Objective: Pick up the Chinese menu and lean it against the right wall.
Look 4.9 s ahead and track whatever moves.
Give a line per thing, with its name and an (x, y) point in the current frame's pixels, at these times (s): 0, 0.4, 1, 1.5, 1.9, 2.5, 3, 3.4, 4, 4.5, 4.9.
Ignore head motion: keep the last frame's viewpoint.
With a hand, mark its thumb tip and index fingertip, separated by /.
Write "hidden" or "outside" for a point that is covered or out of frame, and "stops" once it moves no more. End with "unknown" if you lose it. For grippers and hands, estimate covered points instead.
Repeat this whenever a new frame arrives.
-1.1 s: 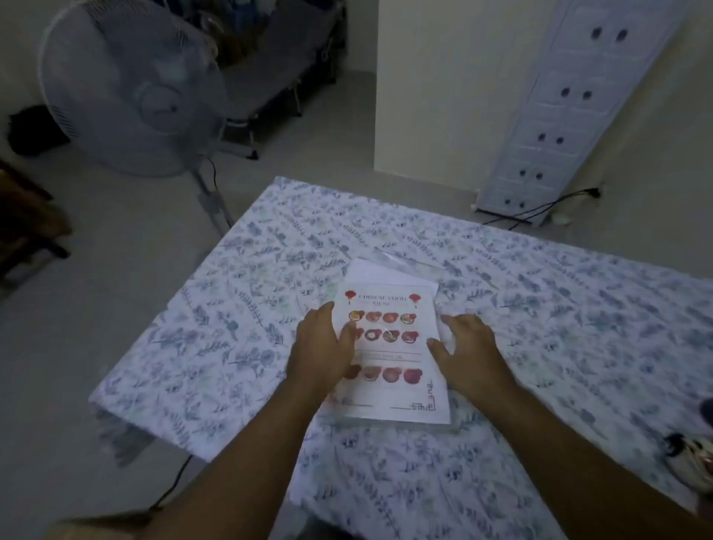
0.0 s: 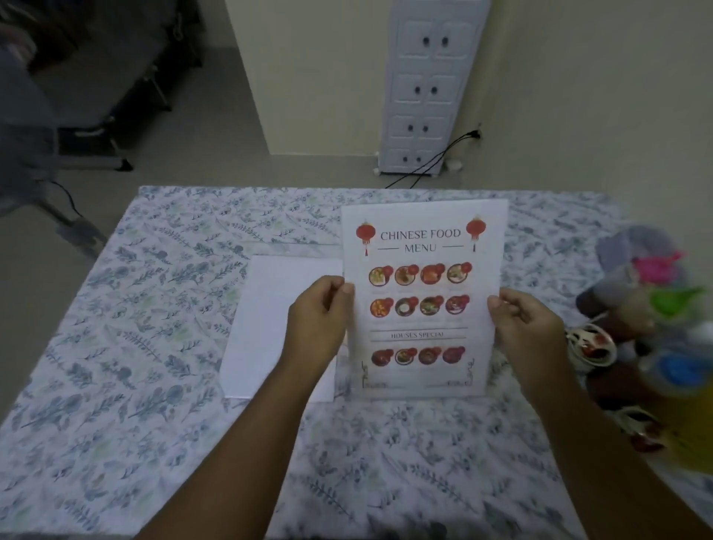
Chinese food menu stand: (421, 298) (449, 294) (454, 295) (466, 296) stops
Thai food menu stand: (278, 323) (278, 323) (278, 323) (278, 323) (289, 323) (265, 324) (249, 282) (246, 290) (247, 291) (233, 291) (233, 291)
left hand: (350, 284)/(358, 295) (387, 293)/(398, 287) (383, 303)/(387, 291) (268, 340)/(250, 313) (241, 354)/(229, 333) (184, 332)/(199, 323) (154, 265)/(167, 277) (152, 277)/(169, 278) (146, 282)/(163, 273) (272, 360)/(251, 315) (382, 340)/(367, 294)
right hand: (497, 300)/(493, 296) (524, 309)/(525, 297) (522, 323)/(529, 302) (313, 361)/(322, 329) (312, 352)/(335, 343) (320, 332)/(315, 310) (305, 268)/(301, 267) (297, 285)/(293, 286) (291, 288)/(287, 290) (362, 372)/(381, 322) (477, 366)/(497, 338)

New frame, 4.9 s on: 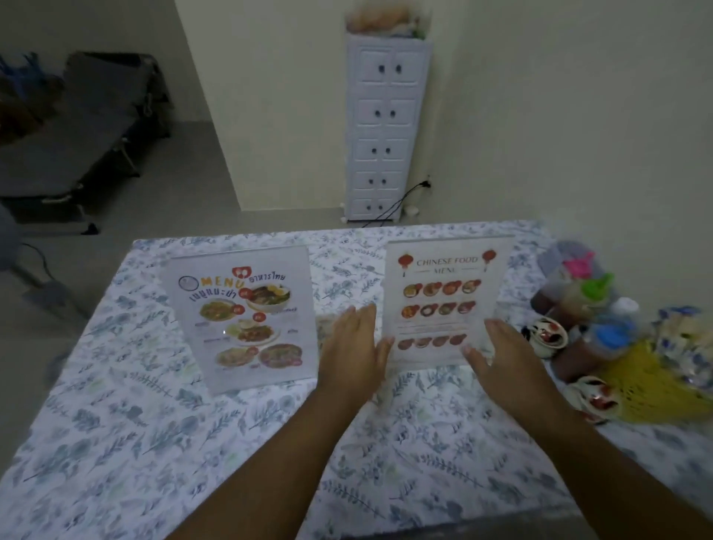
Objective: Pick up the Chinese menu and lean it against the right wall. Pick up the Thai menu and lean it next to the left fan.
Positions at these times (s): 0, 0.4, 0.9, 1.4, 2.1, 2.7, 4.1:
Chinese food menu stand: (441, 303) (440, 303) (482, 183) (515, 197) (519, 199) (519, 199) hidden
Thai food menu stand: (247, 321) (247, 321) (247, 321) (247, 321) (247, 321) (247, 321) (172, 218)
left hand: (388, 334)/(369, 302) (387, 298)/(394, 303) (448, 175)/(454, 181) (483, 193)/(487, 197) (461, 239)/(437, 224) (292, 342)/(267, 317) (98, 209)/(115, 215)
right hand: (465, 347)/(476, 326) (498, 300)/(493, 300) (543, 168)/(532, 179) (558, 195)/(550, 204) (505, 233)/(508, 224) (354, 319)/(361, 287) (201, 212)/(199, 217)

